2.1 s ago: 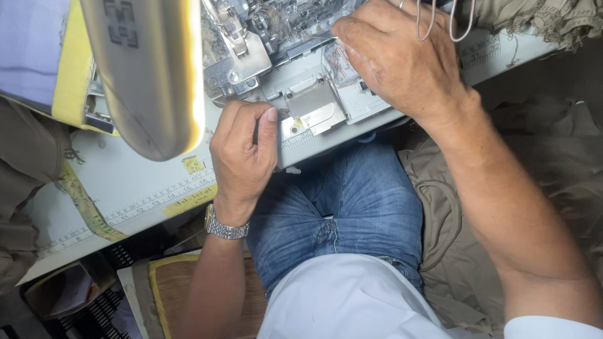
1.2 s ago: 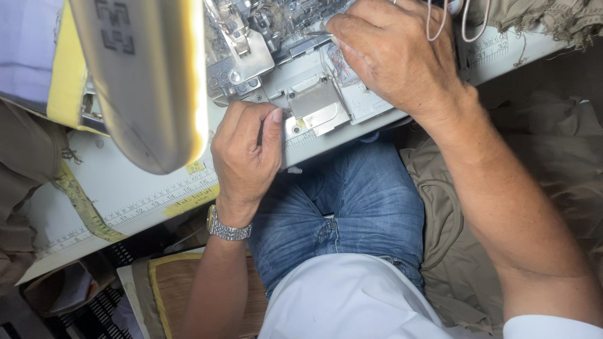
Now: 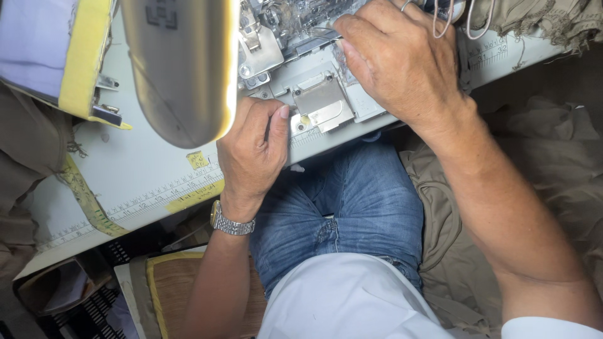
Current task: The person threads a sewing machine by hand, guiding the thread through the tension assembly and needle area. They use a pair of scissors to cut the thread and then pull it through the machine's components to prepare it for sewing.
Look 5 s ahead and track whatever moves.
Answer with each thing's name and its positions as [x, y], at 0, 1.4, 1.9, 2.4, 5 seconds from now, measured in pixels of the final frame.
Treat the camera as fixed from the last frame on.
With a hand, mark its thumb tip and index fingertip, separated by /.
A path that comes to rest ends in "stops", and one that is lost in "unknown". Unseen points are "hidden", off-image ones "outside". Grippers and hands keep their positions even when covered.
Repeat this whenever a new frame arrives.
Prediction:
metal tweezers: [330, 31] [319, 31] [316, 34] [336, 43] outside
right hand: [345, 44]/[343, 30] [334, 40]/[330, 34] [328, 30]/[332, 39] [351, 51]/[343, 39] outside

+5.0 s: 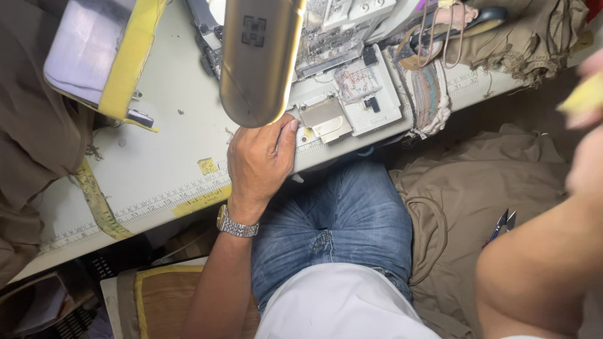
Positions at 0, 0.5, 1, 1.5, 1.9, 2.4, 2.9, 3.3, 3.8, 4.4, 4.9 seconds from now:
metal tweezers: [584, 96] [329, 78] [352, 71] [343, 80] [337, 67] [331, 66] [339, 58] [337, 59] [341, 65] [326, 63] [325, 72]
right hand: [602, 75]/[578, 76] [336, 91]/[338, 78] [365, 78]/[359, 70] [350, 88]/[349, 80] [344, 79]/[345, 65] [344, 73]/[341, 70] [353, 67]/[350, 64] [350, 68]/[349, 64] [350, 75]/[351, 64] [337, 72]/[334, 63] [330, 79]/[329, 78]

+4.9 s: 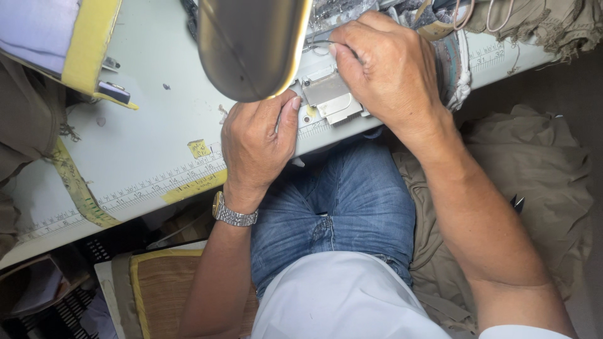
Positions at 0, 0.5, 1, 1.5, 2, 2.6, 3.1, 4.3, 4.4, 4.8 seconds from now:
metal tweezers: [330, 40] [335, 42] [336, 46] [369, 32] [333, 36] [354, 32] [345, 35] [350, 43] [370, 21] [354, 38]
thin white thread: [318, 52] [314, 47] [321, 48] [321, 61] [314, 64] [306, 65] stops
left hand: [293, 104]/[293, 106] [312, 85]/[304, 55] [317, 68]/[318, 54] [307, 92]/[315, 88] [300, 100]/[307, 92] [289, 97]/[295, 94] [286, 105]/[292, 100] [286, 110]/[293, 107] stops
right hand: [336, 49]/[334, 48] [343, 50]/[341, 47] [342, 57]/[341, 49] [374, 48]/[377, 28] [343, 47]/[346, 32] [361, 46]/[365, 29] [352, 54]/[355, 37] [364, 52]/[363, 58] [375, 28]/[375, 27] [361, 51]/[363, 37]

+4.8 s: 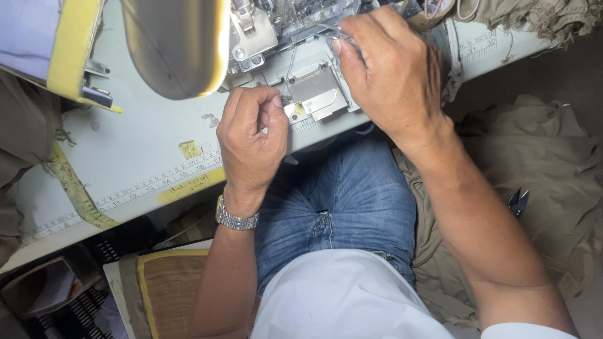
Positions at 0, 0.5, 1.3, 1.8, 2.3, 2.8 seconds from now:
metal tweezers: [335, 33] [320, 24] [333, 40] [354, 55] [335, 37] [386, 99]
thin white thread: [290, 65] [289, 64] [287, 60] [316, 67] [309, 60] [348, 92]
left hand: [270, 108]/[279, 105] [272, 105]/[280, 98] [274, 101]/[276, 84] [302, 83]/[303, 75] [277, 91]/[281, 81] [354, 93]/[344, 79]
right hand: [344, 46]/[344, 32] [334, 34]/[334, 30] [339, 45]/[339, 50] [350, 69]/[352, 53] [342, 40]/[348, 41] [396, 101]/[391, 100]

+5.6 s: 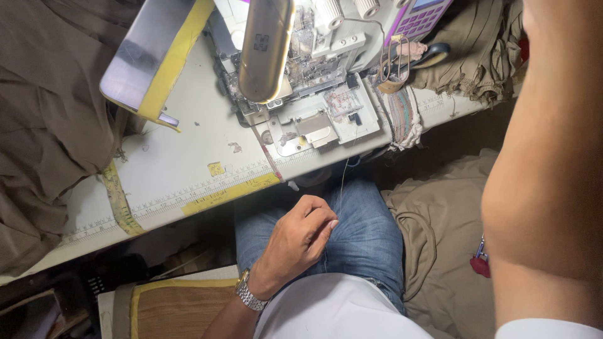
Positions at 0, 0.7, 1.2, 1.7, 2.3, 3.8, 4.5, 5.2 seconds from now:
metal tweezers: hidden [364, 178] [408, 158] [364, 158] [361, 172] [339, 159] [337, 155] [345, 101]
thin white thread: [342, 188] [338, 183] [369, 167] [353, 153] [340, 162] [325, 152] [325, 152] [333, 99]
left hand: [335, 227]/[334, 229] [320, 198]/[327, 205] [318, 240]/[317, 244] [347, 184]/[349, 155] [334, 160]/[337, 177] [314, 155]/[320, 157] [321, 159]/[325, 158] [278, 146]/[277, 145]
right hand: outside/[536, 9] [363, 174]/[358, 179] [404, 131]/[398, 138] [353, 171]/[342, 148] [344, 170]/[340, 164] [351, 168]/[346, 147] [352, 164]/[343, 155] [362, 101]/[352, 104]

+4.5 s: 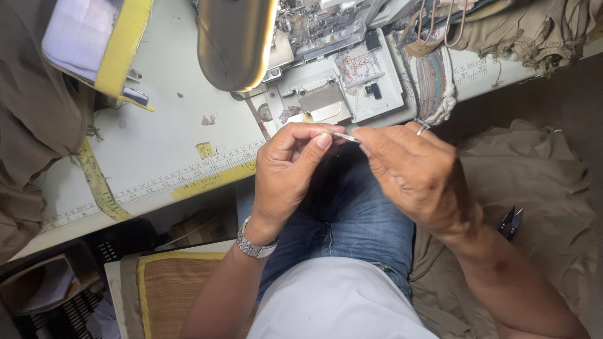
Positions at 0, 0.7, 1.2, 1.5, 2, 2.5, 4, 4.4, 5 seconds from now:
metal tweezers: [349, 137] [361, 64] [340, 44] [339, 45] [338, 44] [336, 46] [319, 46] [329, 80] [327, 98]
thin white thread: [334, 134] [346, 61] hidden hidden hidden hidden hidden [319, 69] [311, 77]
left hand: [328, 143]/[334, 140] [276, 123]/[275, 121] [262, 116]/[268, 100] [273, 117]/[275, 110] [274, 121]/[276, 112] [275, 121]/[277, 113] [275, 118]/[278, 113] [286, 118]/[284, 105] [303, 108]/[309, 109]
right hand: [367, 149]/[356, 138] [383, 65]/[371, 68] [362, 45]/[348, 40] [365, 49]/[351, 46] [362, 48]/[346, 43] [358, 49]/[345, 44] [335, 45]/[331, 47] [345, 79]/[338, 79] [352, 104]/[338, 93]

